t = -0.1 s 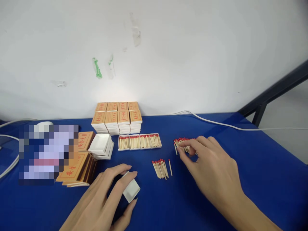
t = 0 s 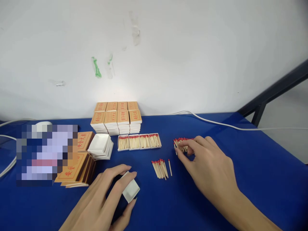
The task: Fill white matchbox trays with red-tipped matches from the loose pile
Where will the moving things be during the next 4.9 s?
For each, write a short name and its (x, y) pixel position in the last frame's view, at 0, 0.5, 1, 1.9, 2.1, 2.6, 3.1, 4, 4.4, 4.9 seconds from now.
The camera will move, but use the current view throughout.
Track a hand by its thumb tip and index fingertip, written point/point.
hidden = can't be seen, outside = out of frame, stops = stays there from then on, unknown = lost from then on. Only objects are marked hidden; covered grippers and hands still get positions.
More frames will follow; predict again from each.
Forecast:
right hand: (180, 145)/(182, 150) (177, 146)/(181, 149) (176, 147)/(179, 150) (174, 147)/(179, 150) (176, 146)/(181, 150) (177, 146)/(181, 150) (176, 145)/(179, 149) (175, 147)/(177, 147) (169, 148)/(176, 150) (176, 151)/(181, 160)

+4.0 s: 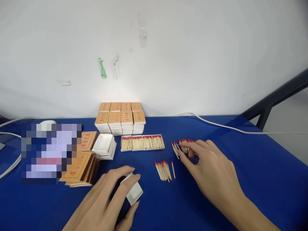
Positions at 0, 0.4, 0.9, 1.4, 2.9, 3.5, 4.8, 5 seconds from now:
few red-tipped matches: (176, 150) (175, 149) (176, 155) (178, 170) (176, 167) (173, 169) (169, 169) hidden
right hand: (179, 149)/(180, 149) (173, 150)/(179, 152) (180, 153)/(184, 162) (180, 167)/(185, 176) (176, 161)/(185, 174) (174, 163)/(182, 175) (169, 164)/(174, 173) (174, 158)/(179, 165)

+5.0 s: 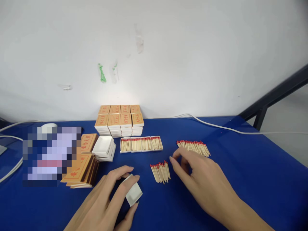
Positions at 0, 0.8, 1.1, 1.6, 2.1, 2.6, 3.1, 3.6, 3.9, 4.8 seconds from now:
few red-tipped matches: hidden (177, 147) (175, 148) (175, 148) (176, 149) (174, 153) (173, 158) (166, 167) (166, 168) hidden
right hand: (173, 158)/(178, 166) (181, 149)/(184, 152) (180, 149)/(183, 152) (181, 147)/(183, 151) (176, 148)/(181, 152) (179, 154)/(183, 161) (176, 162)/(180, 169) (169, 171)/(173, 179) (166, 167)/(174, 179) (185, 148)/(191, 150)

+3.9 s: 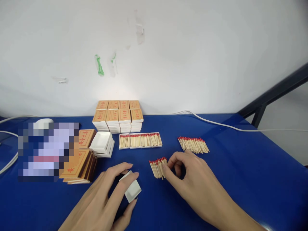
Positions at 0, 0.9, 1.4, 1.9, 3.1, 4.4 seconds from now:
few red-tipped matches: hidden (181, 142) (179, 143) (176, 146) (175, 148) (169, 157)
right hand: (165, 163)/(172, 175) (184, 144)/(190, 147) (186, 146)/(188, 152) (180, 146)/(185, 151) (183, 146)/(184, 150) (174, 157)/(179, 162)

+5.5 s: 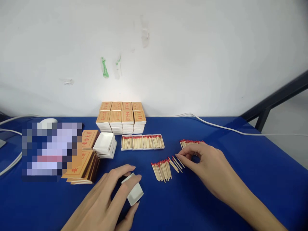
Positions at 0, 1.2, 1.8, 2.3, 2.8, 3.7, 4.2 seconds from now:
white matchbox tray: (133, 190) (133, 190) (134, 190) (138, 194) (139, 191) (138, 193) (145, 203)
small pile of red-tipped matches: (162, 170) (162, 168) (162, 173) (162, 177) (164, 179) (159, 177) (159, 177)
bunch of red-tipped matches: hidden hidden hidden hidden (165, 176) (171, 165) (163, 185)
left hand: (131, 199)/(138, 176) (130, 199)/(138, 177) (131, 200)/(139, 177) (130, 200)/(138, 170) (131, 198)/(138, 169) (132, 204)/(137, 171) (135, 209)/(144, 181)
right hand: (178, 154)/(179, 159) (156, 171)/(167, 163) (163, 178)/(162, 168) (161, 184)/(161, 171) (163, 178)/(163, 178) (170, 164)/(169, 170) (160, 187)/(160, 191)

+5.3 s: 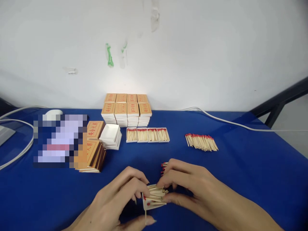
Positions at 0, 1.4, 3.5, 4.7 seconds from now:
small pile of red-tipped matches: (165, 168) (165, 168) (171, 170) (171, 171)
bunch of red-tipped matches: (155, 194) (150, 192) stops
left hand: (149, 209)/(150, 198) (147, 195)/(152, 189) (141, 197)/(145, 184) (142, 197)/(144, 182)
right hand: (163, 198)/(159, 197) (161, 207)/(162, 197) (178, 172)/(178, 177) (169, 181)/(166, 163)

